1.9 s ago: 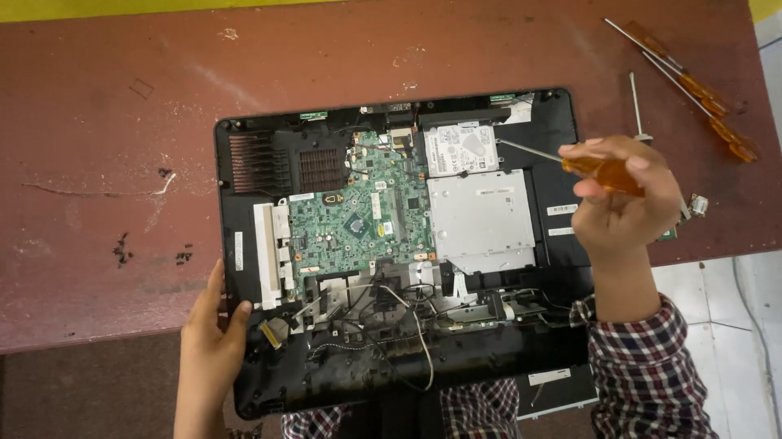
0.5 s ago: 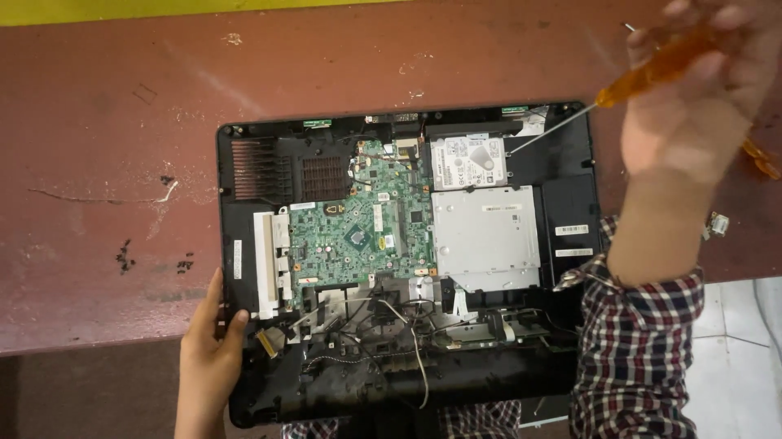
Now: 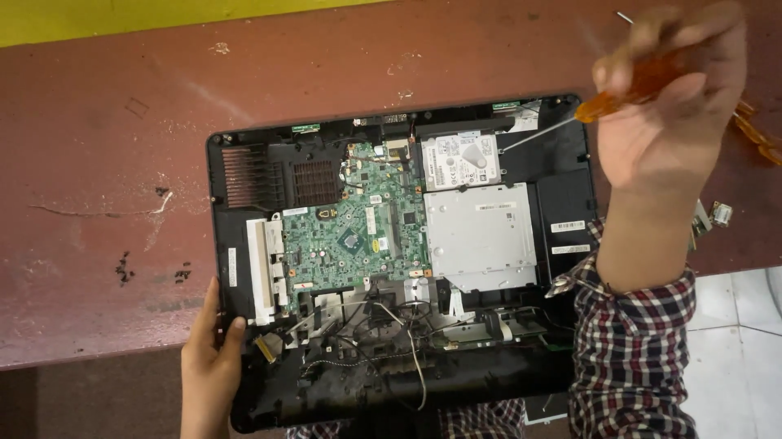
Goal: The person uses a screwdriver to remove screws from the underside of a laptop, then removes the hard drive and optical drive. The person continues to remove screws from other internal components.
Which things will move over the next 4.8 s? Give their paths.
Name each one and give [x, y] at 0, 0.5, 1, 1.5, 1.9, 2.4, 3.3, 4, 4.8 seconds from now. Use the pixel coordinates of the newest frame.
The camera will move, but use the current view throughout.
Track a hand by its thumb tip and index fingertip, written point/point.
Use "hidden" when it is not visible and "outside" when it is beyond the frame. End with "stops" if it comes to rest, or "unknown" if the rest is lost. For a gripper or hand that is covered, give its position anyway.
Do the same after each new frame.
long orange-handled screwdriver: [584, 115] [579, 112] [584, 114] [601, 93] [599, 105] [604, 96] [615, 96] [576, 133] [558, 105]
tiny metal screw: [501, 151] [507, 149] [509, 149] [506, 146] [506, 148] [509, 147] [519, 149] [510, 149] [507, 150]
right hand: [687, 80]/[676, 48] [665, 80]/[630, 76] [691, 52]/[611, 100] [729, 48]/[662, 33] [617, 103]/[625, 48] [640, 85]/[626, 67] [689, 71]/[635, 74] [597, 78]/[572, 104] [551, 99]/[545, 114]

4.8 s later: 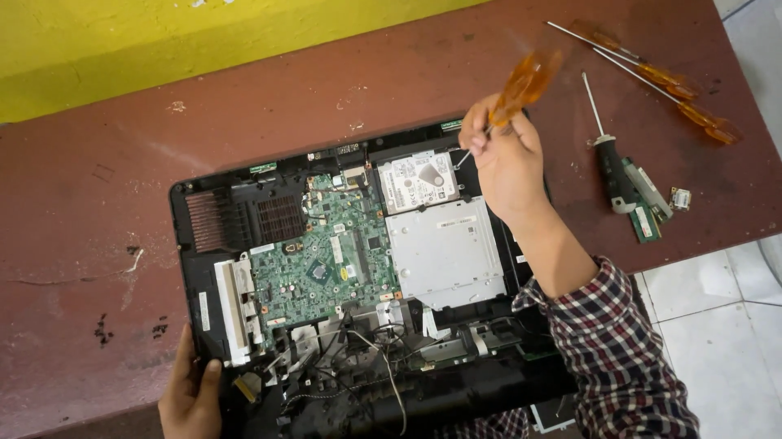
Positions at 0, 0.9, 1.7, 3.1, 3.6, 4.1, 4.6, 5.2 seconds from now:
long orange-handled screwdriver: [495, 122] [528, 81] [506, 98] [633, 44] [607, 219] outside outside outside
tiny metal screw: [457, 167] [456, 167] [456, 165] [474, 126] [408, 281] outside outside hidden
left hand: [216, 363]/[183, 329] [214, 364]/[181, 328] [212, 359]/[180, 327] [214, 360]/[183, 328] [275, 390]/[270, 368] outside outside [249, 427]/outside
right hand: [487, 117]/[484, 131] [503, 108]/[492, 119] [489, 126]/[469, 132] [567, 71]/[575, 72] [531, 235]/[537, 225] outside/[502, 433] outside outside

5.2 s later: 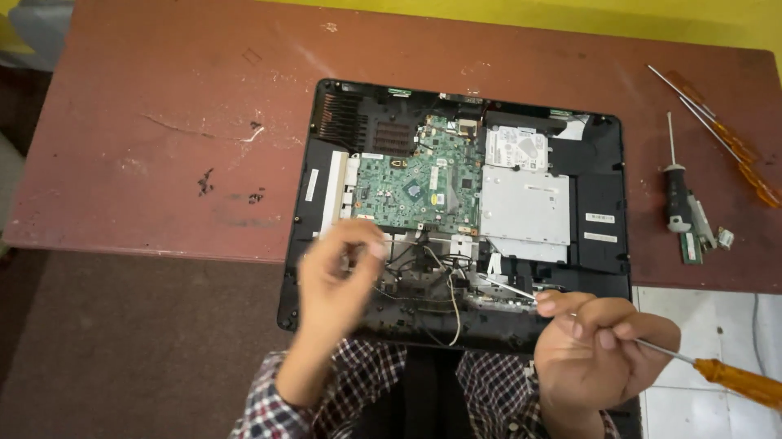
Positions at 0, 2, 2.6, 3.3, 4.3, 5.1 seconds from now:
long orange-handled screwdriver: [682, 357] [718, 248] [664, 138] [650, 147] [643, 109] [638, 89]
left hand: [378, 248]/[384, 250] [307, 209]/[297, 188] [321, 221]/[291, 188] [321, 224]/[293, 187] stops
right hand: [606, 325]/[618, 326] [689, 223]/[661, 220] [638, 134]/[611, 143] [626, 137]/[601, 152] [607, 129]/[614, 123] [615, 109]/[600, 113]

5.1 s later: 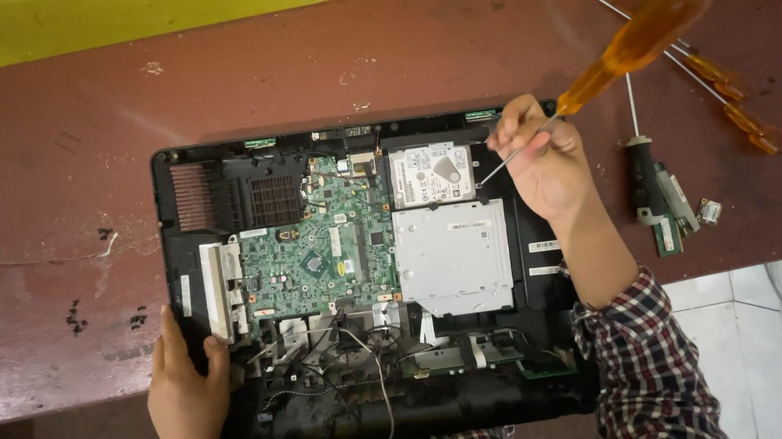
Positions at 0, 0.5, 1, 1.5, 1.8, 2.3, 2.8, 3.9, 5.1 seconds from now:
long orange-handled screwdriver: [565, 109] [552, 134] [572, 128] [547, 164] [543, 153] [553, 130] [557, 163] [540, 168] [582, 213]
right hand: [536, 142]/[517, 148] [513, 160]/[525, 171] [553, 139]/[534, 160] [507, 160]/[517, 186] [512, 164]/[516, 185] [513, 164]/[506, 160] [520, 166]/[517, 181] [516, 165]/[594, 83] [607, 200]/[707, 155]

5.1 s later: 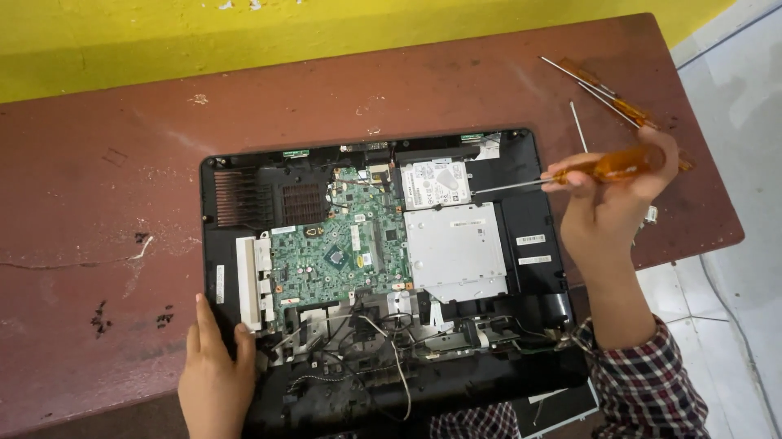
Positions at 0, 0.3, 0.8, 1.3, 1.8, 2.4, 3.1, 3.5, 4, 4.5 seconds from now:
long orange-handled screwdriver: [562, 178] [550, 177] [540, 153] [528, 162] [529, 160] [558, 136] [569, 140] [561, 141] [553, 138] [544, 134]
opened black laptop chassis: [385, 276] [384, 275] [385, 274] [384, 274] [381, 274] [370, 291] [366, 304] [367, 302] [373, 301] [376, 296]
left hand: [242, 331]/[199, 297] [242, 330]/[198, 297] [243, 329]/[201, 296] [244, 329]/[200, 296] [243, 329]/[201, 296] [230, 343]/[192, 311] [223, 350]/[185, 316] [224, 350]/[184, 318] [227, 348]/[188, 316] [232, 342]/[195, 308]
right hand: [578, 166]/[634, 132] [595, 172]/[598, 141] [605, 120]/[594, 107] [609, 120]/[569, 126] [582, 132]/[567, 115] [640, 104]/[596, 108] [696, 132]/[629, 106] [694, 136]/[619, 98] [662, 144]/[591, 115] [592, 127]/[587, 105]

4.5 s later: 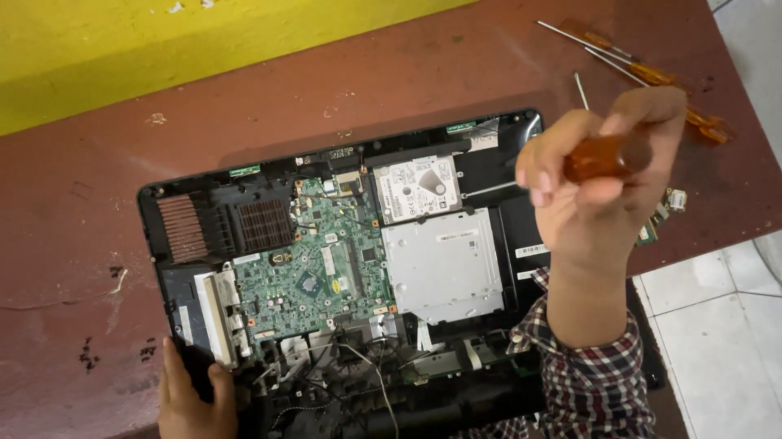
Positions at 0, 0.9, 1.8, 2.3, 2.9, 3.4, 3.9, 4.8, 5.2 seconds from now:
long orange-handled screwdriver: [538, 177] [560, 172] [535, 173] [542, 161] [552, 158] [562, 148] [558, 150] [538, 171] [583, 139]
right hand: [609, 182]/[607, 129] [712, 199]/[625, 110] [614, 165]/[632, 105] [636, 148]/[661, 92] [561, 137]/[655, 87] [628, 139]/[679, 69] [608, 131]/[681, 62] [561, 168]/[604, 106] [631, 82]/[731, 48]

